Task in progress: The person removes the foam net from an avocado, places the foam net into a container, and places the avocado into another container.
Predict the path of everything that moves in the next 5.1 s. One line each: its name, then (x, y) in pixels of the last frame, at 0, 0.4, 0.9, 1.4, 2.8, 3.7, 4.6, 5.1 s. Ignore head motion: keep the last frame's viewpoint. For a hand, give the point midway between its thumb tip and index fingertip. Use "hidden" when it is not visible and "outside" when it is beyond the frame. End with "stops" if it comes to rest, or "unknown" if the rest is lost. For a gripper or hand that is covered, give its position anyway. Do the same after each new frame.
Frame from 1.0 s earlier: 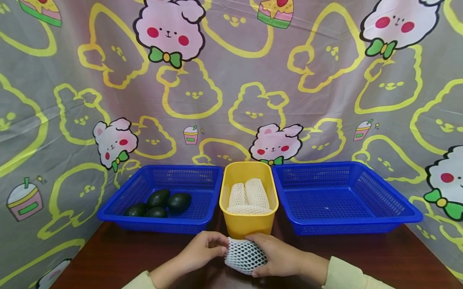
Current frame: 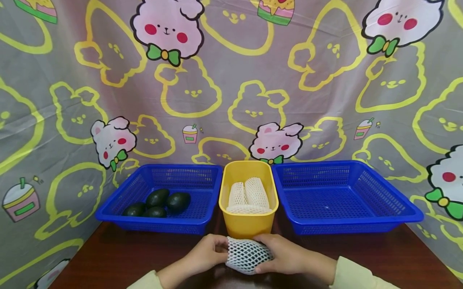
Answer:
dark green avocado: (248, 257) (248, 257) (249, 257) (248, 258) (234, 251) (233, 253) (229, 254) (224, 251)
white foam net: (247, 256) (248, 256) (251, 256) (251, 256) (255, 252) (251, 255) (253, 256) (260, 254)
right hand: (252, 257) (252, 260) (253, 261) (253, 261) (262, 253) (254, 254) (258, 257) (264, 254)

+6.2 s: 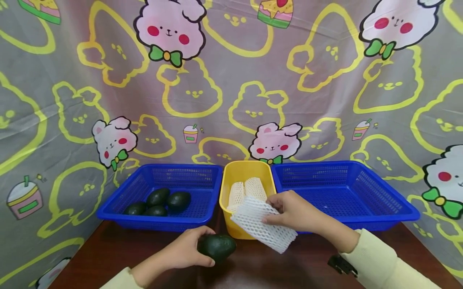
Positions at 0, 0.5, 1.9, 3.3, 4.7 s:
dark green avocado: (217, 246) (216, 246) (214, 247) (205, 236) (180, 198)
white foam net: (263, 225) (247, 188) (237, 188) stops
left hand: (215, 250) (213, 251) (212, 251) (204, 239) (179, 201)
right hand: (264, 220) (251, 188) (239, 190) (244, 181) (206, 224)

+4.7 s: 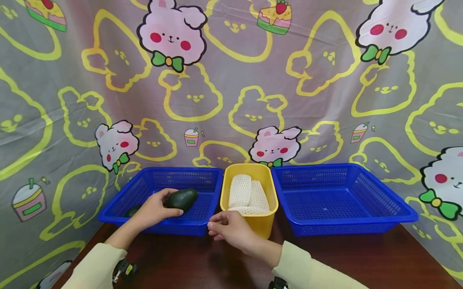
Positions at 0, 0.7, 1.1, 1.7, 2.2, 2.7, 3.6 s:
dark green avocado: (181, 200) (184, 205) (187, 210) (190, 213) stops
left hand: (181, 203) (183, 207) (185, 213) stops
right hand: (207, 225) (202, 225) (203, 224) (204, 223) (204, 224) (204, 224) (211, 235)

